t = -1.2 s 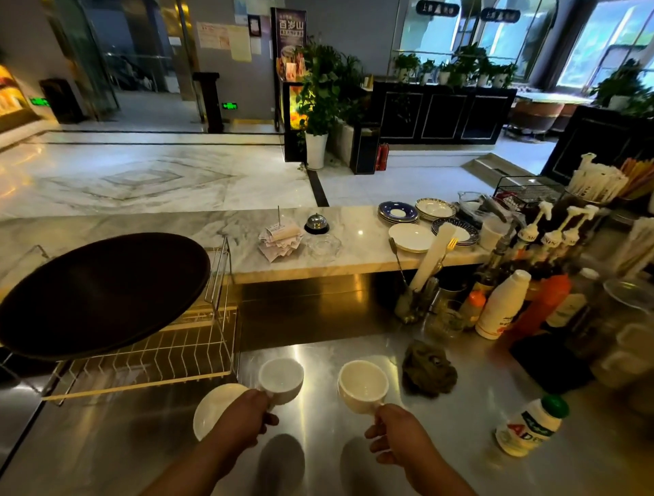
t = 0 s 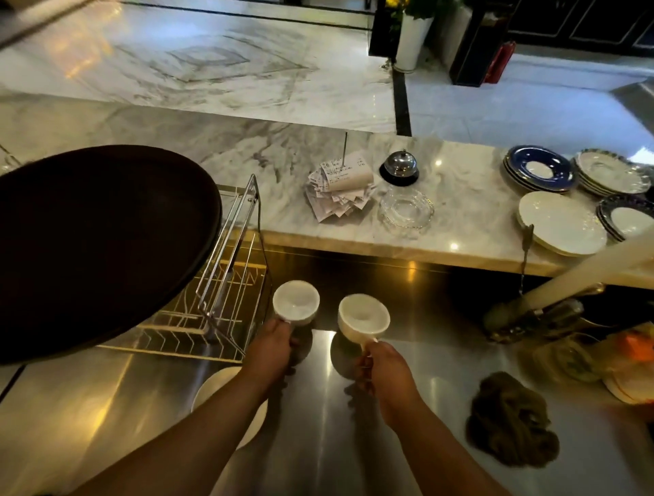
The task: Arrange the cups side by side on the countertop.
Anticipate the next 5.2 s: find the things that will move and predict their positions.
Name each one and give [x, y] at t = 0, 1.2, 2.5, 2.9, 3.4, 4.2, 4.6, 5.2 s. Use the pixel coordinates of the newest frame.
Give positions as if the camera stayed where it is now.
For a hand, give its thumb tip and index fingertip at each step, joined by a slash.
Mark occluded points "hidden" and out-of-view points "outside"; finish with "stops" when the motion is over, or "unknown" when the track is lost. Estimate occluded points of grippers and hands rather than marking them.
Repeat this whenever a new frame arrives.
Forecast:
small white cup: [295, 303] [289, 288] stops
larger cream-white cup: [363, 318] [334, 292] stops
black cup with white interior: hidden hidden outside outside outside outside [117, 473] [263, 437]
wide shallow white cup: [229, 407] [229, 407] [229, 407] [229, 407] [229, 407] [232, 410] [277, 415] [371, 412]
left hand: [286, 321]/[295, 327] [283, 306]/[288, 310] [246, 455]/[229, 395] outside/[85, 490] outside outside outside [238, 492]/[251, 495]
right hand: [371, 341]/[359, 352] [329, 315]/[324, 323] [327, 448]/[354, 388] outside/[281, 421] [213, 464]/[247, 424] [245, 453]/[250, 443] [308, 450]/[310, 433] [408, 448]/[409, 434]

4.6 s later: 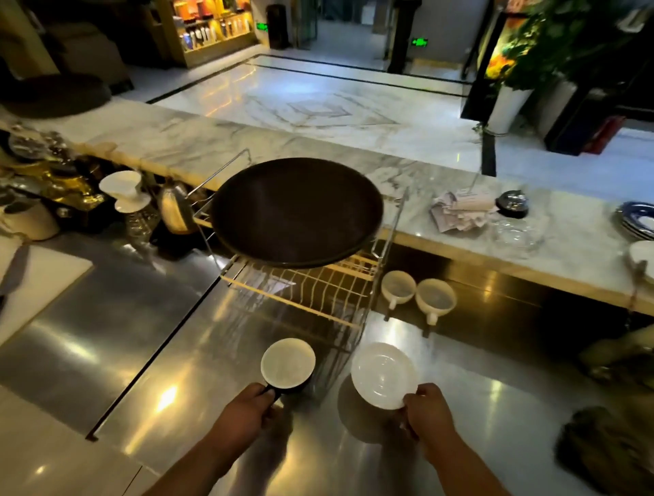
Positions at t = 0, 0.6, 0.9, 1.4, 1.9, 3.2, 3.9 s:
black cup with white interior: [288, 365] [391, 371] [422, 361] [454, 348] [482, 325] [474, 312] [473, 311]
wide shallow white cup: [384, 375] [468, 392] [493, 392] [524, 397] [536, 365] [515, 336] [515, 335]
left hand: [274, 393]/[278, 405] [378, 396]/[384, 404] [406, 381]/[409, 391] [436, 360]/[441, 370] [470, 339]/[478, 347] [468, 327]/[473, 330] [473, 326]/[472, 333]
right hand: [413, 403]/[414, 393] [504, 425]/[506, 414] [526, 428]/[529, 415] [552, 437]/[553, 426] [560, 395]/[562, 389] [534, 357]/[536, 353] [531, 352]/[536, 357]

